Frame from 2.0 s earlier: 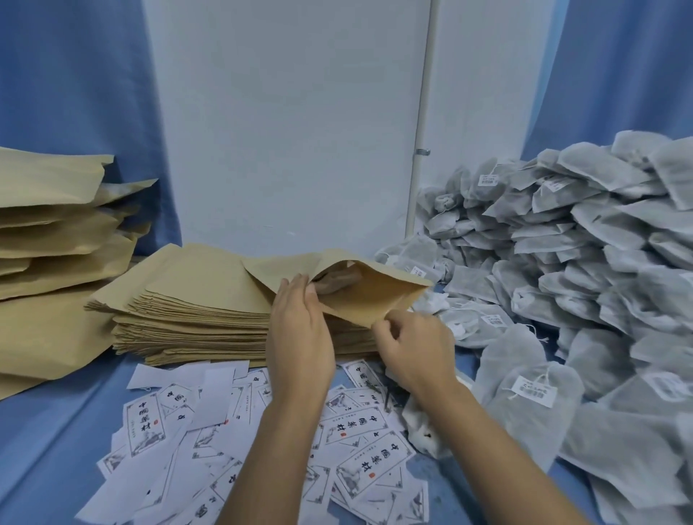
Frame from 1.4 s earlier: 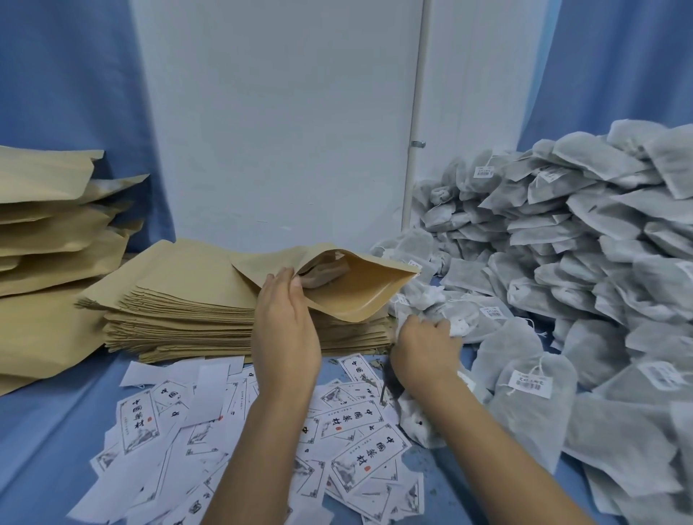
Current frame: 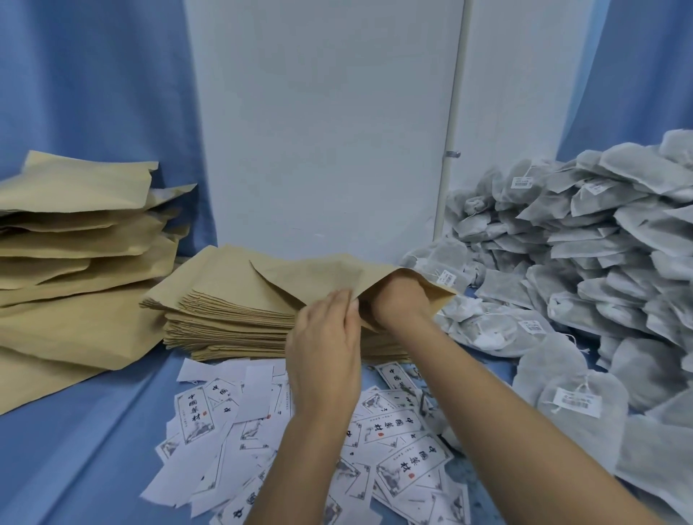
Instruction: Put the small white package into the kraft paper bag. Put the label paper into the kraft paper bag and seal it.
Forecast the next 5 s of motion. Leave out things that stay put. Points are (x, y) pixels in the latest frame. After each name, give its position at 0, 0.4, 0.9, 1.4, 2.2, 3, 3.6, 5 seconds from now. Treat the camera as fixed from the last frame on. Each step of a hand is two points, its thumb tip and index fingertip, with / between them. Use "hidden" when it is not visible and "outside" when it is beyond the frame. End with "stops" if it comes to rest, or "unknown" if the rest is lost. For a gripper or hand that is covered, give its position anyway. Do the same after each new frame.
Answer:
kraft paper bag: (346, 284) (361, 290) (360, 293) (359, 294) (358, 294) (367, 292) (388, 297) (369, 292)
printed label paper: hidden hidden (330, 402) (328, 400) (335, 386) hidden hidden hidden
left hand: (349, 300)/(345, 284) (340, 295)/(345, 277) (320, 295)/(321, 282) (308, 294)/(310, 284) (305, 294)/(313, 286) (332, 297)/(338, 290) (350, 300)/(355, 292) (361, 335)/(353, 342)
right hand: (376, 294)/(378, 294) (369, 292)/(367, 302) (337, 382)/(328, 374) (334, 393)/(323, 369) (335, 383)/(334, 369) (379, 312)/(371, 304) (388, 308)/(375, 307) (372, 328)/(382, 343)

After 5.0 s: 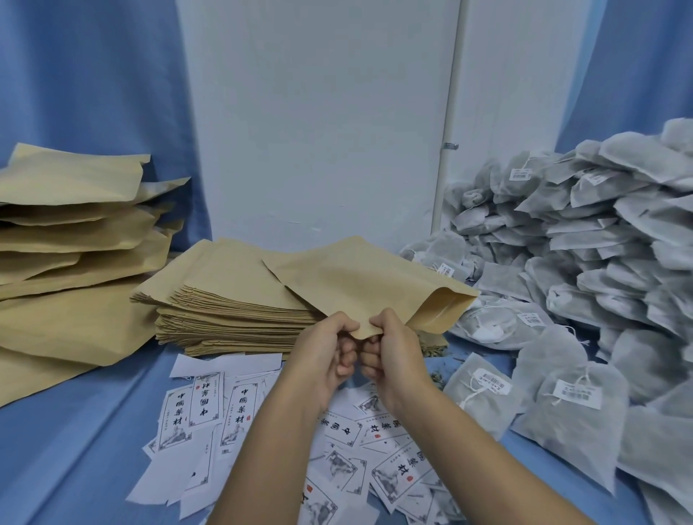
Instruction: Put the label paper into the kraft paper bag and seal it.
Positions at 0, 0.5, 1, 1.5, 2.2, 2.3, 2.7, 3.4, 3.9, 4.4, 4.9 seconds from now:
kraft paper bag: (366, 284) (363, 285) (362, 288) (355, 287) (308, 293) (305, 293) (296, 291) (282, 290) (304, 290) (310, 292) (319, 297)
left hand: (358, 328)/(349, 335) (348, 327)/(332, 331) (343, 323)/(340, 332) (328, 320)/(320, 328) (355, 322)/(360, 336) (348, 322)/(351, 335) (339, 319)/(339, 335) (348, 332)/(345, 343) (325, 321)/(324, 338) (285, 320)/(288, 339) (234, 325)/(249, 338)
right hand: (369, 321)/(379, 336) (378, 317)/(391, 331) (376, 315)/(386, 332) (392, 313)/(404, 327) (362, 321)/(371, 338) (365, 321)/(376, 336) (366, 327)/(382, 337) (352, 332)/(360, 343) (371, 325)/(381, 339) (376, 329)/(386, 341) (384, 333)/(396, 341)

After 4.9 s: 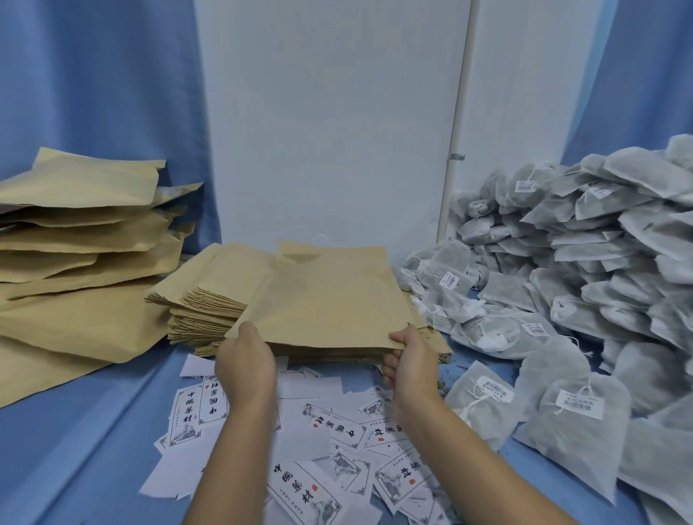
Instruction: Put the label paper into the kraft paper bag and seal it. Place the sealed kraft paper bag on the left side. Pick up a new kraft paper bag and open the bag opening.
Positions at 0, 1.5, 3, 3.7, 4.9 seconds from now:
kraft paper bag: (328, 301) (21, 134) (94, 155) stops
kraft paper bag: hidden (316, 280) (282, 262) (340, 295) (359, 292)
left hand: (244, 327)/(258, 340) (64, 176)/(68, 173) (244, 288)/(260, 258) (351, 330)/(359, 315) (294, 351)/(317, 310)
right hand: (389, 338)/(400, 346) (105, 173)/(111, 173) (378, 322)/(347, 275) (359, 338)/(347, 317) (398, 321)/(397, 315)

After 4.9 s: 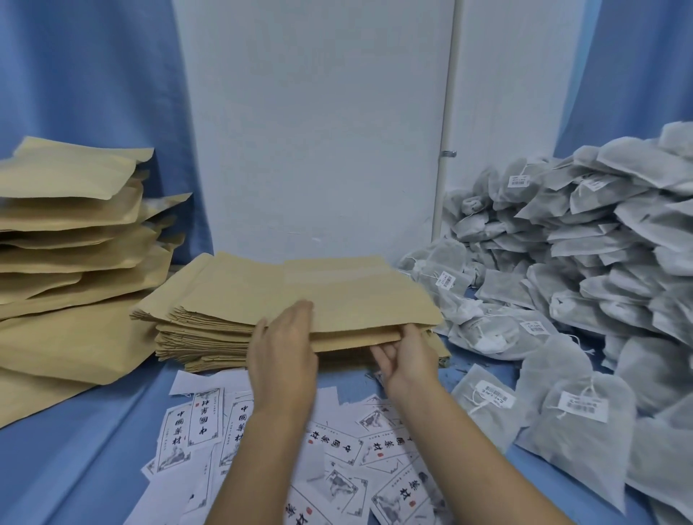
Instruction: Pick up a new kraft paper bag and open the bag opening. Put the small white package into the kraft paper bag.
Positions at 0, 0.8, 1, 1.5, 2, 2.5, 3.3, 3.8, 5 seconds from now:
kraft paper bag: (352, 298) (313, 288) (328, 286) (330, 300) (347, 295) (364, 285) (406, 282) (374, 259) (376, 290)
small white package: (505, 332) (505, 332) (505, 332) (505, 332) (505, 332) (505, 332) (509, 330) (466, 290) hidden
left hand: (287, 363)/(309, 319) (306, 329)/(322, 305) (311, 345)/(321, 327) (302, 317)/(271, 266) (319, 299)/(312, 276) (323, 281)/(316, 267) (365, 279)/(359, 263) (311, 263)/(308, 248) (362, 298)/(356, 282)
right hand: (394, 326)/(391, 321) (364, 320)/(331, 283) (395, 314)/(372, 262) (385, 307)/(390, 272) (425, 260)/(430, 261) (467, 298)/(449, 290) (498, 356)/(495, 336) (478, 280)/(486, 270) (377, 305)/(368, 318)

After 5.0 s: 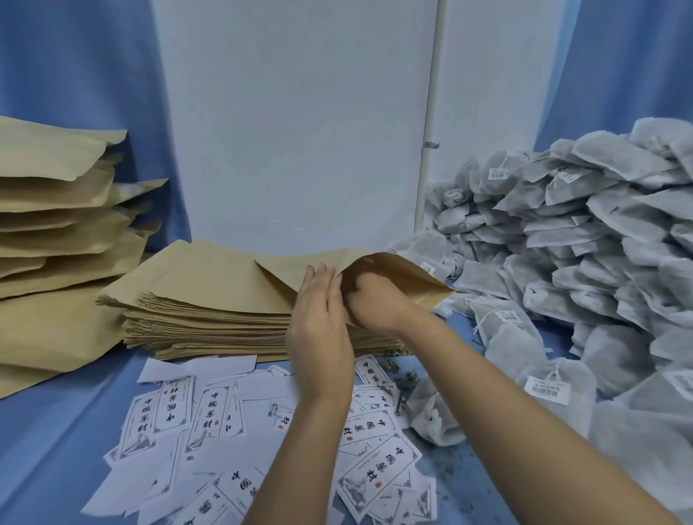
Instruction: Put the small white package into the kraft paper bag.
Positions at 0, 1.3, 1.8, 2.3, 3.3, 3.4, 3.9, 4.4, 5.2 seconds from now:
kraft paper bag: (352, 277) (383, 280) (389, 282) (384, 280) (372, 282) (368, 282) (352, 275) (363, 277) (383, 284)
small white package: (435, 411) (459, 330) (453, 340) (436, 353) (449, 355) (451, 336) (405, 289) hidden hidden
left hand: (335, 283)/(330, 268) (356, 277)/(351, 263) (350, 277)/(347, 265) (338, 275)/(343, 266) (344, 285)/(347, 275) (351, 288)/(350, 276) (366, 274)/(360, 265) (366, 279)/(357, 266) (374, 278)/(371, 265)
right hand: (352, 292)/(343, 305) (486, 312)/(476, 296) (479, 335)/(470, 320) (462, 334)/(463, 355) (427, 328)/(414, 306) (433, 314)/(415, 291) (410, 254)/(408, 258) (393, 273)/(380, 283) (447, 279)/(446, 302)

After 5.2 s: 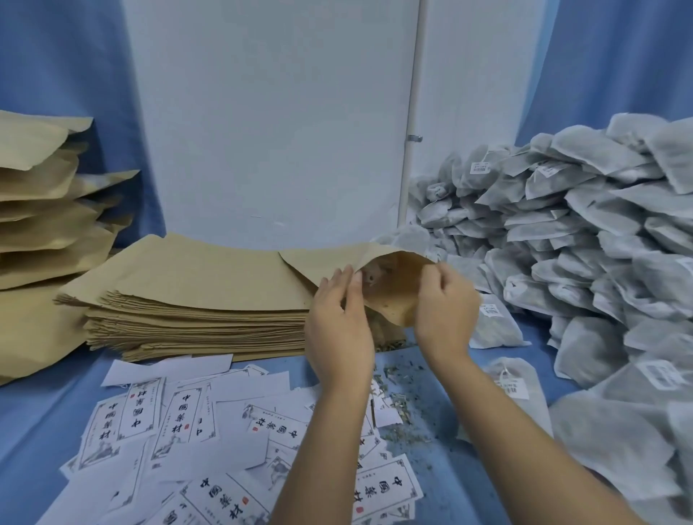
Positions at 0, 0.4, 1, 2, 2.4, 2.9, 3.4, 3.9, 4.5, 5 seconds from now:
kraft paper bag: (363, 279) (370, 280) (358, 257) (297, 266) (302, 274) (308, 279) (307, 281) (308, 280) (308, 281) (301, 281)
small white package: (494, 323) (488, 317) (426, 307) hidden hidden hidden hidden hidden hidden hidden
printed label paper: hidden hidden hidden hidden (334, 404) (334, 404) (334, 404) (336, 404) (325, 402) (320, 271)
left hand: (353, 272)/(351, 260) (352, 278)/(345, 265) (301, 262)/(300, 251) (290, 281)/(284, 264) (289, 276)/(283, 261) (266, 276)/(262, 264) (264, 282)/(262, 268) (261, 287)/(261, 273) (259, 290)/(258, 274) (257, 285)/(258, 272)
right hand: (428, 273)/(426, 297) (452, 315)/(451, 324) (441, 303)/(437, 300) (313, 265)/(299, 264) (306, 268)/(304, 284) (315, 402)/(293, 391) (323, 418)/(317, 390) (320, 419)/(325, 393) (327, 417)/(322, 387) (343, 255)/(330, 255)

